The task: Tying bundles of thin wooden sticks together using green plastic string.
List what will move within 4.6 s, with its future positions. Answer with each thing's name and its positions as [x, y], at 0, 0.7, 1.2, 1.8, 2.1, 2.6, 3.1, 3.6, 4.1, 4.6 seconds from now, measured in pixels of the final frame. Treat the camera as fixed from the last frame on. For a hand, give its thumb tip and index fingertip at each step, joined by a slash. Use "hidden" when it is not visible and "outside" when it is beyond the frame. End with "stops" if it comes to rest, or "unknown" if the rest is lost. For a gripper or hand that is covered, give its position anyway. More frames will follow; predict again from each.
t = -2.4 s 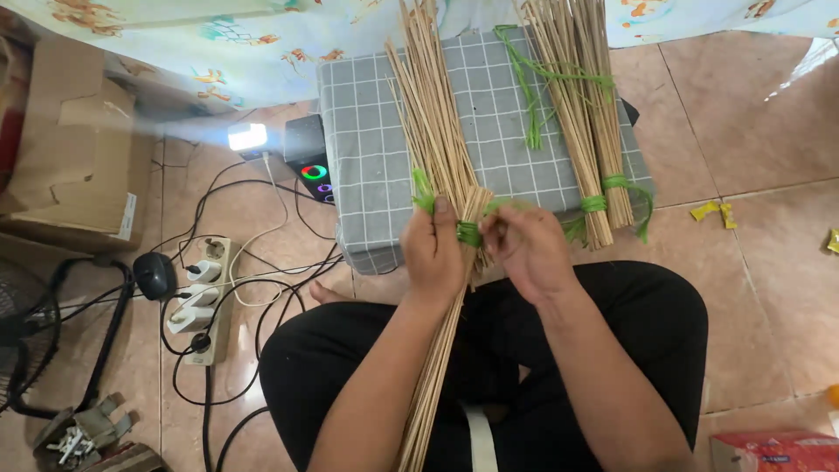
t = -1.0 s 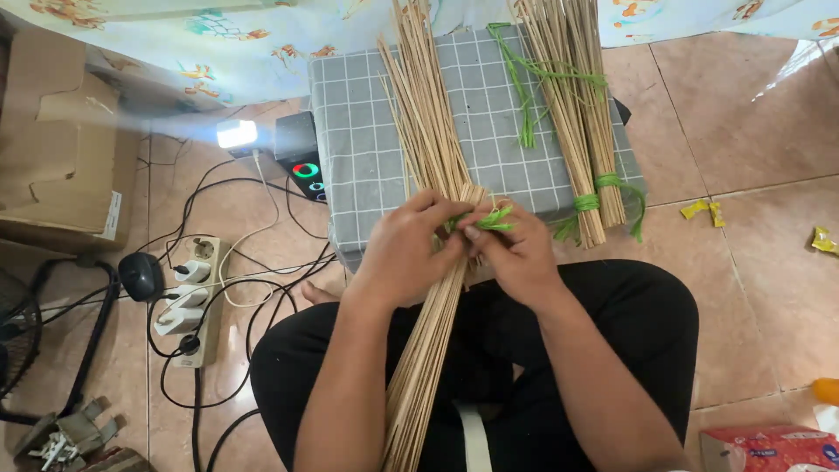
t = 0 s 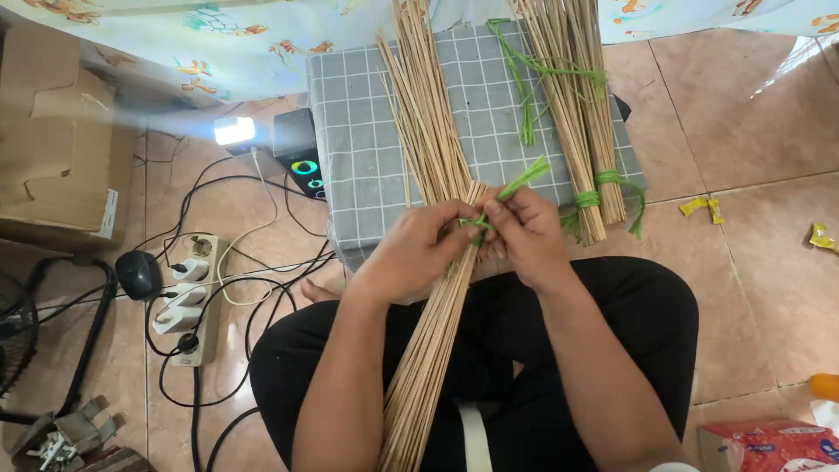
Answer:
bundle of thin wooden sticks: [435, 328] [434, 330] [434, 331] [435, 328] [436, 328] [430, 325] [429, 328] [583, 215] [630, 90] [578, 87]
green plastic string: [482, 223] [485, 227] [474, 231] [467, 227] [471, 235] [458, 225] [456, 228] [561, 227] [663, 225] [639, 207]
left hand: [466, 234]/[481, 227] [470, 226]/[476, 221] [460, 236]/[469, 240] [454, 212]/[458, 214] [451, 209]/[451, 215] [437, 200]/[434, 207] [440, 199]/[448, 210] [310, 140]/[310, 123] [383, 169]/[382, 157] [419, 189]/[409, 178]
right hand: [488, 203]/[481, 202] [487, 204]/[499, 182] [484, 229]/[519, 185] [489, 222]/[488, 239] [497, 233]/[505, 255] [501, 231]/[491, 241] [450, 245]/[441, 244] [673, 247]/[691, 223] [646, 215]/[676, 160] [573, 167]/[603, 137]

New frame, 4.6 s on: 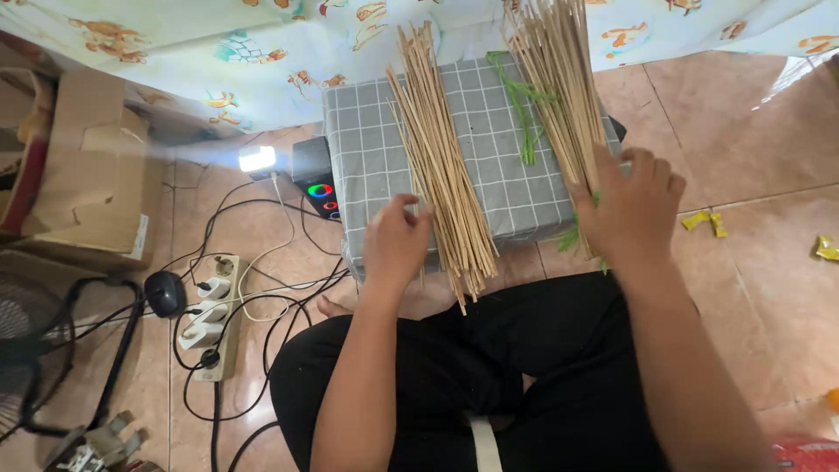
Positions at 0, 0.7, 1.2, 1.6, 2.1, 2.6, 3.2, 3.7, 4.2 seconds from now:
green plastic string: [635, 227] [601, 201] stops
bundle of thin wooden sticks: [442, 164] [432, 171] [427, 172] [430, 178] [442, 179] [365, 135] [428, 102] [441, 94] [373, 48]
left hand: [427, 215]/[417, 205] [429, 240]/[430, 238] [427, 243]/[432, 238] [433, 252]/[444, 245] [420, 219]/[421, 221] [425, 153]/[433, 155] [446, 160]/[440, 158] [444, 159]/[440, 165] [436, 160]/[440, 148]
right hand: [570, 191]/[596, 162] [453, 246]/[459, 213] [447, 246]/[454, 214] [450, 247]/[469, 208] [457, 258]/[463, 220] [460, 261]/[482, 210] [468, 255]/[476, 219] [469, 243]/[473, 217] [527, 93]/[543, 79]

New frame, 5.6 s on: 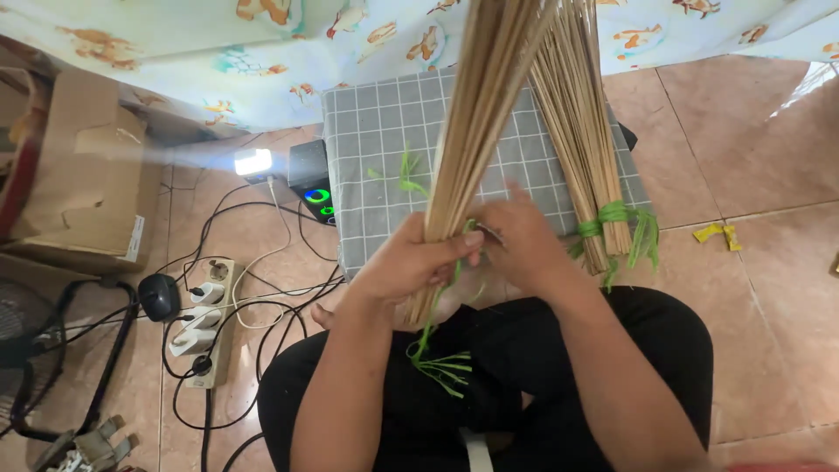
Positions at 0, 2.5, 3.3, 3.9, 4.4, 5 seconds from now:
bundle of thin wooden sticks: [472, 138] [486, 108] [288, 91] [293, 103] [331, 99] [266, 99]
green plastic string: [455, 273] [584, 307] [584, 283] [570, 283] [518, 309] [468, 230]
left hand: [478, 231]/[467, 255] [454, 204]/[447, 218] [325, 153]/[330, 181] [348, 156]/[351, 156] [393, 164]/[396, 154] [364, 149]/[366, 138]
right hand: [483, 239]/[470, 214] [770, 327]/[779, 311] unknown

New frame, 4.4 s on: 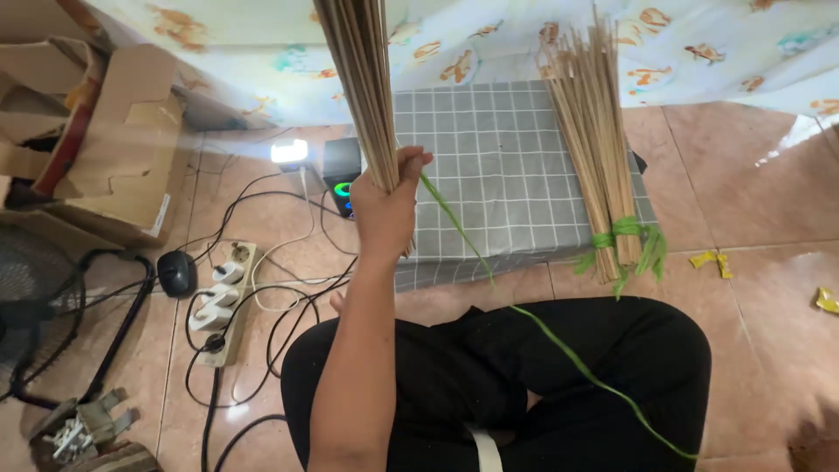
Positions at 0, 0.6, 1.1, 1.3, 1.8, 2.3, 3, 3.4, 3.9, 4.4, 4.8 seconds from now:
bundle of thin wooden sticks: [370, 105] [308, 99] [321, 121] [393, 113] [406, 119] [440, 130] [266, 324] [434, 371] [251, 295] [284, 355] [288, 337]
green plastic string: [524, 312] [485, 236] [529, 199] [498, 205] [516, 322] [491, 261] [638, 348] [515, 253] [518, 325] [565, 305] [547, 345]
left hand: [420, 168]/[423, 159] [393, 153]/[395, 143] [423, 172]/[430, 178] [459, 181]/[465, 195] [479, 185]/[481, 240] [507, 239]/[433, 164] [446, 300]/[437, 291] [547, 362]/[544, 297] [457, 271]/[451, 269] [475, 294]/[472, 305] [505, 333]/[502, 346]
right hand: [763, 371]/[759, 355] [495, 242]/[485, 238] [522, 218]/[521, 204] [484, 241]/[481, 219] [465, 279]/[465, 290] [522, 272]/[523, 274] [591, 265]/[572, 216] [549, 282]/[553, 275] [565, 399]/[558, 380] [520, 387]/[511, 389] [551, 295]/[538, 291]

